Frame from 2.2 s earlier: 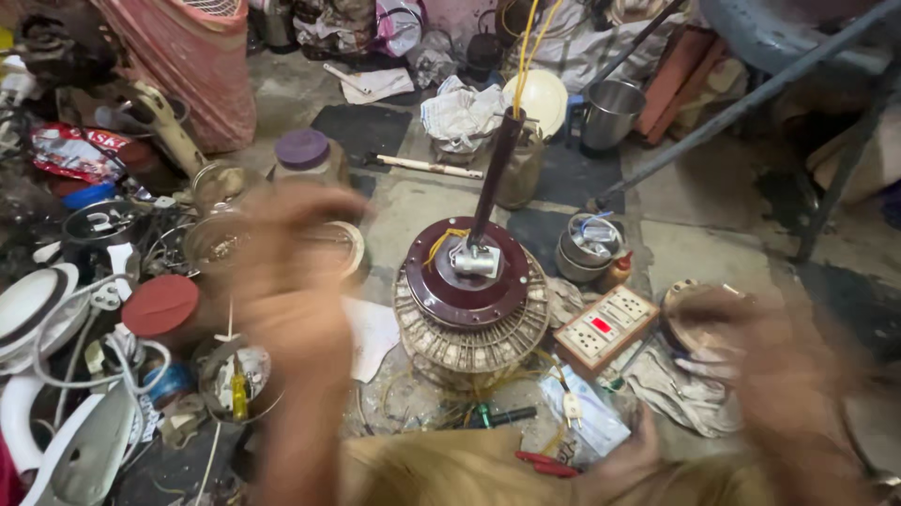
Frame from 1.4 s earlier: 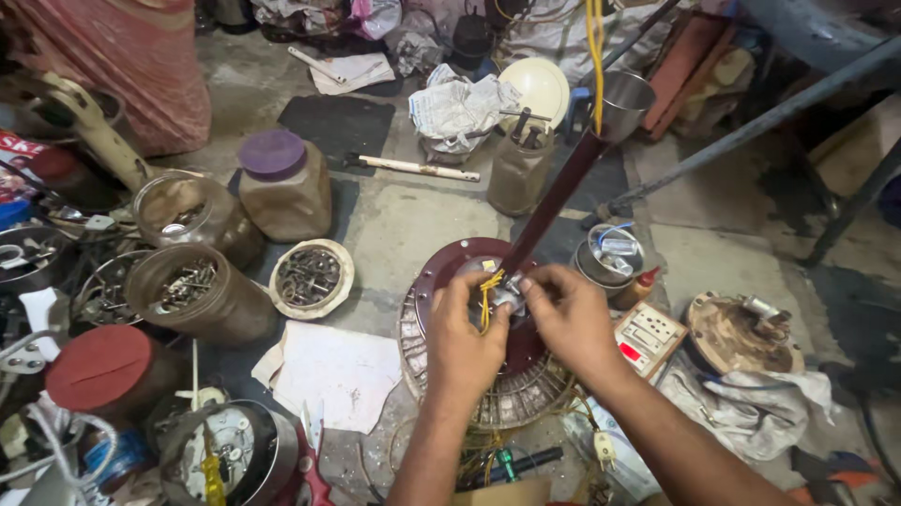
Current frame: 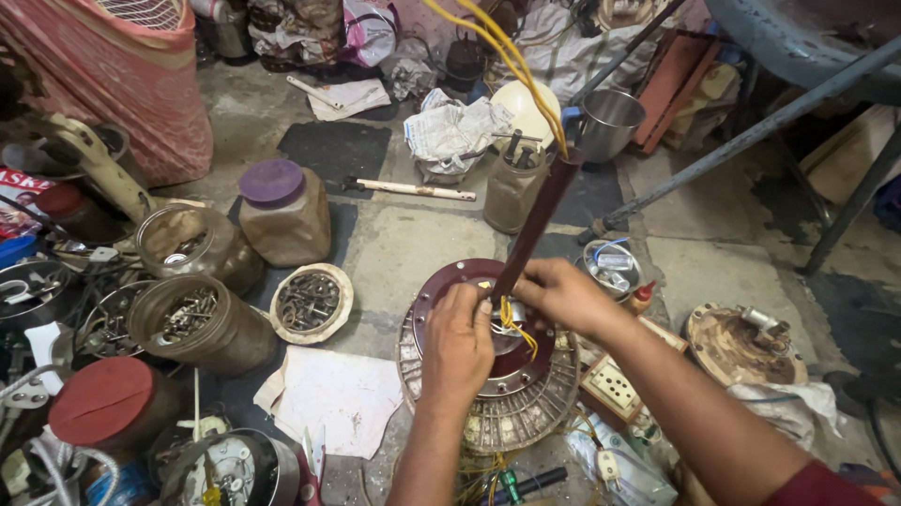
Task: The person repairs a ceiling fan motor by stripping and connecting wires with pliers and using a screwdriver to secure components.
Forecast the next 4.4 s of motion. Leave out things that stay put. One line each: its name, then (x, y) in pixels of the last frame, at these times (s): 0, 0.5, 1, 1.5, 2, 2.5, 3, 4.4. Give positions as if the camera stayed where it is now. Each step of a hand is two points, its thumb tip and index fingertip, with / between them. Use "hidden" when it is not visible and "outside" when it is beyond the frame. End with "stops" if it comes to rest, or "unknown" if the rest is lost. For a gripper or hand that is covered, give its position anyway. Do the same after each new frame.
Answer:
maroon ceiling fan motor with downrod and yellow wires: (487, 320) (488, 314) (488, 318) (490, 322) (489, 325) (487, 323) (489, 320) (507, 324)
large red-handled pliers: hidden hidden hidden (633, 488) (576, 385) (561, 381) (545, 391) (579, 351)
left hand: (485, 303)/(481, 303) (483, 296)/(478, 287) (489, 304)/(480, 294) (496, 318)/(475, 276) (495, 314)/(479, 278) (493, 314)/(478, 279) (486, 306)/(480, 273) (521, 321)/(503, 273)
right hand: (509, 286)/(503, 291) (576, 398)/(573, 397) (648, 469)/(646, 459) (644, 458)/(614, 429) (642, 424)/(548, 388) (585, 441)/(552, 402) (555, 461)/(529, 414) (606, 404)/(591, 358)

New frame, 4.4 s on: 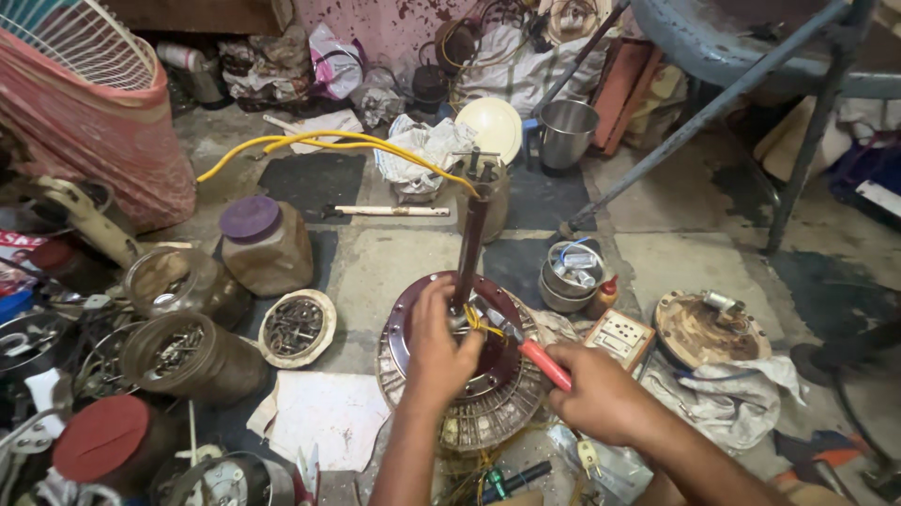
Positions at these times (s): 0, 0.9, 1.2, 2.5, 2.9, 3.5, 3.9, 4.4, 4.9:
large red-handled pliers: (529, 350) (540, 408) outside (758, 403) (623, 343) (553, 312) (546, 312) (577, 371) (524, 377)
left hand: (475, 328)/(454, 285) (480, 316)/(462, 286) (483, 299)/(450, 279) (486, 300)/(453, 281) (492, 313)/(473, 280) (481, 318)/(460, 289) (453, 306)/(463, 289) (452, 300)/(455, 288) (450, 300)/(451, 291)
right hand: (554, 397)/(542, 356) (539, 447)/(509, 402) outside/(567, 461) (794, 441)/(775, 420) (650, 388)/(611, 336) (588, 343)/(540, 310) (566, 337)/(548, 309) (576, 412)/(575, 367) (529, 390)/(534, 351)

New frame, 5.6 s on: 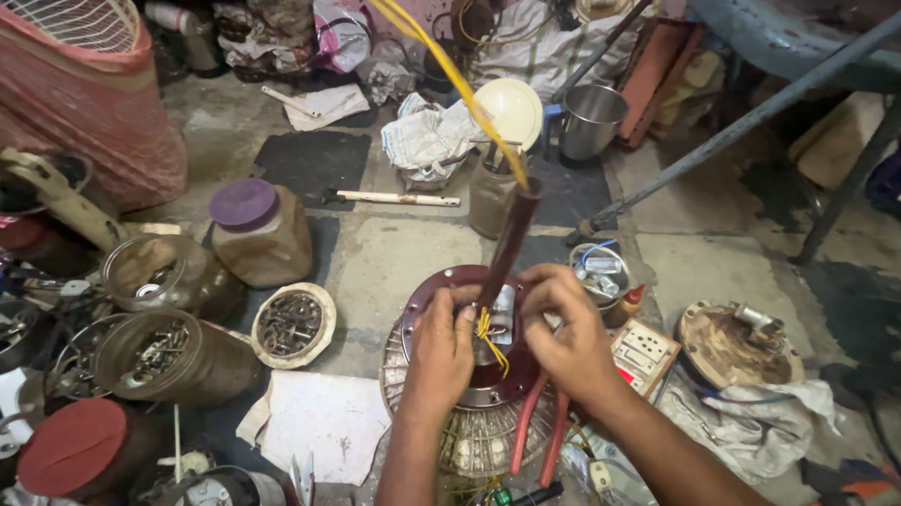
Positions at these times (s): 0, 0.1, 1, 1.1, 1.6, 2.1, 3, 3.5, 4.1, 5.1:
left hand: (467, 306)/(468, 295) (467, 307)/(469, 295) (467, 307)/(464, 295) (466, 307)/(464, 294) (469, 308)/(465, 296) (467, 307)/(460, 296) (473, 295)/(462, 297) (473, 296)/(462, 300) (468, 293)/(461, 299) (377, 406)/(370, 401)
right hand: (520, 324)/(515, 304) (519, 322)/(513, 295) (500, 320)/(505, 310) (500, 319)/(501, 304) (504, 319)/(503, 303) (502, 319)/(502, 305) (505, 319)/(504, 303) (500, 318)/(500, 303) (503, 318)/(502, 302) outside

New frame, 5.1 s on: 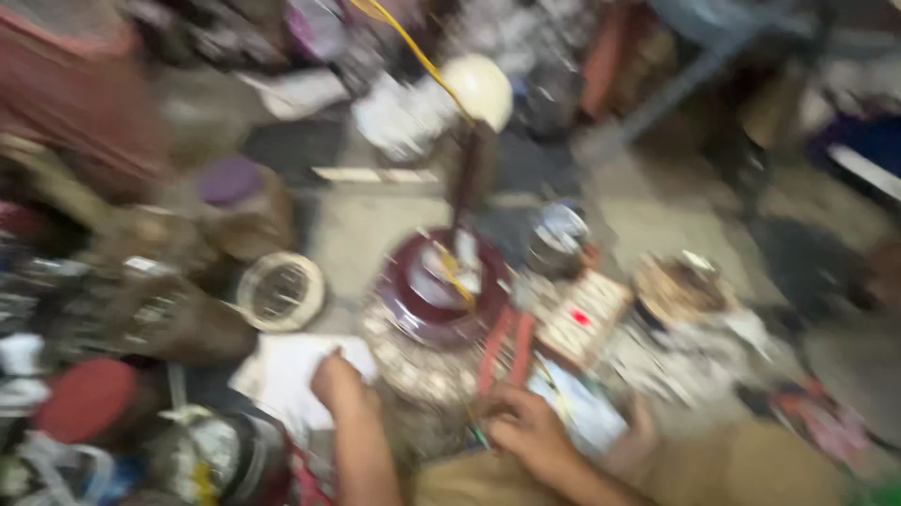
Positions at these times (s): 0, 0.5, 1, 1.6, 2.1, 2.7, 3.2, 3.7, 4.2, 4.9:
small metal bolt: hidden (660, 317) hidden hidden hidden (564, 404) (540, 445) (540, 436) (534, 428) (532, 425)
left hand: (339, 349)/(333, 346) (452, 360)/(447, 349) (498, 371)/(499, 359) (521, 389)/(534, 382) (323, 337)/(328, 328) (328, 368)/(331, 354) (535, 463)/(529, 450) (530, 453)/(519, 436) (527, 447)/(516, 427) (526, 441)/(518, 423)
right hand: (485, 423)/(476, 415) (649, 324)/(648, 316) (666, 347)/(670, 342) (595, 360)/(584, 373) (578, 402)/(567, 384) (580, 403)/(572, 400) (551, 440)/(540, 432) (543, 409)/(538, 415) (552, 417)/(543, 407) (537, 402)/(529, 407)

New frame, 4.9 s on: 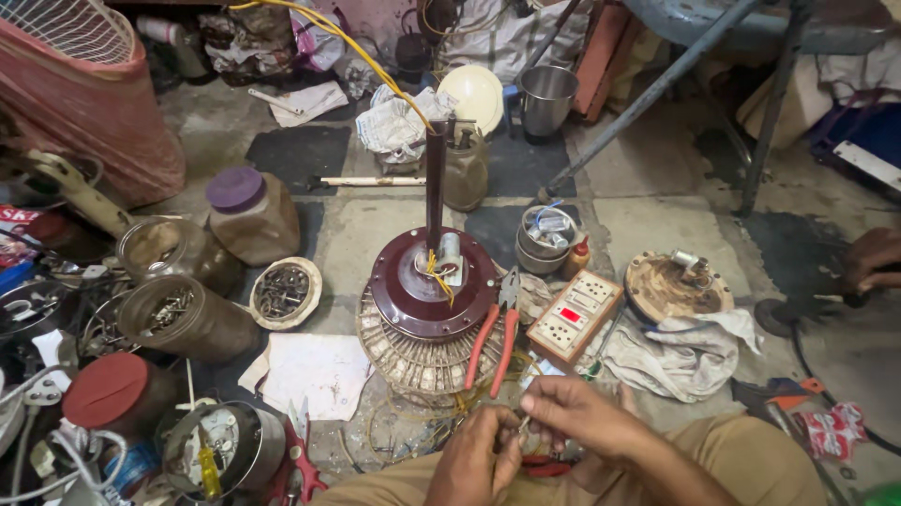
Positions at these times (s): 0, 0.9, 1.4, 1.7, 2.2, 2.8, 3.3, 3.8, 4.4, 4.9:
small metal bolt: (524, 424) (515, 407) (512, 403) (506, 392) (500, 393) hidden hidden hidden hidden hidden
left hand: (517, 440)/(510, 422) (510, 418)/(503, 413) (507, 419)/(502, 406) (500, 408)/(494, 401) (502, 410)/(493, 406) (417, 275)/(407, 243) (419, 263)/(415, 242) (421, 270)/(418, 246) stops
right hand: (530, 403)/(524, 409) (524, 387)/(512, 395) (517, 381)/(505, 377) (522, 379)/(510, 351) (527, 370)/(512, 362) (458, 262)/(460, 254) (450, 258)/(448, 257) (450, 260)/(451, 257) (462, 261)/(465, 264) (453, 262)/(455, 264)

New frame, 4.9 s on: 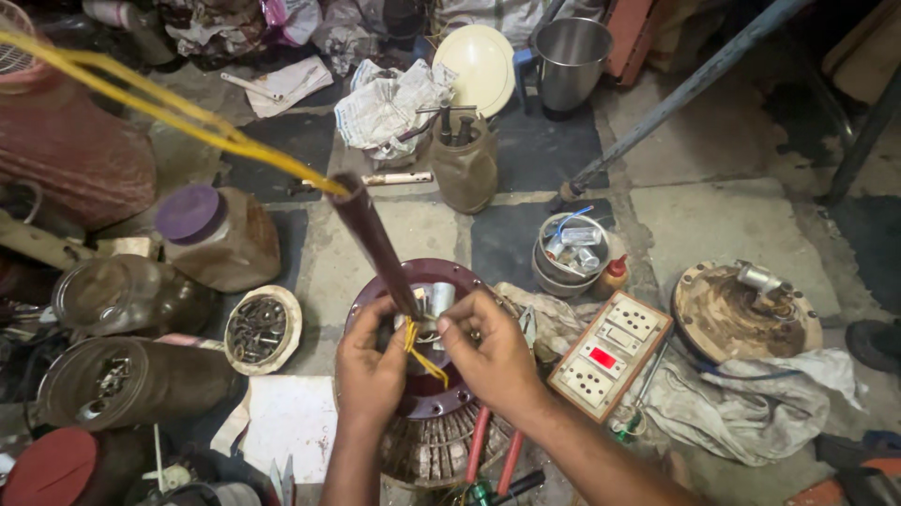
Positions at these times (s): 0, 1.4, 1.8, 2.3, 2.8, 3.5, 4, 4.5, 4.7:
maroon ceiling fan motor with downrod and yellow wires: (418, 336) (400, 360) (418, 339) (423, 338) (415, 336) (413, 344) (413, 350) (405, 352) (392, 354)
left hand: (410, 326)/(405, 300) (400, 353)/(385, 322) (304, 417)/(307, 414) (327, 433)/(325, 431) (323, 422)/(326, 421) (381, 330)/(377, 316) (390, 336)/(386, 320) (380, 320)/(380, 277) (389, 325)/(387, 286)
right hand: (444, 324)/(448, 323) (434, 330)/(432, 317) (448, 326)/(445, 299) (451, 321)/(450, 304) (441, 324)/(441, 307) (443, 328)/(439, 310) (443, 329)/(437, 312) (502, 267)/(496, 261) (606, 273)/(596, 269)

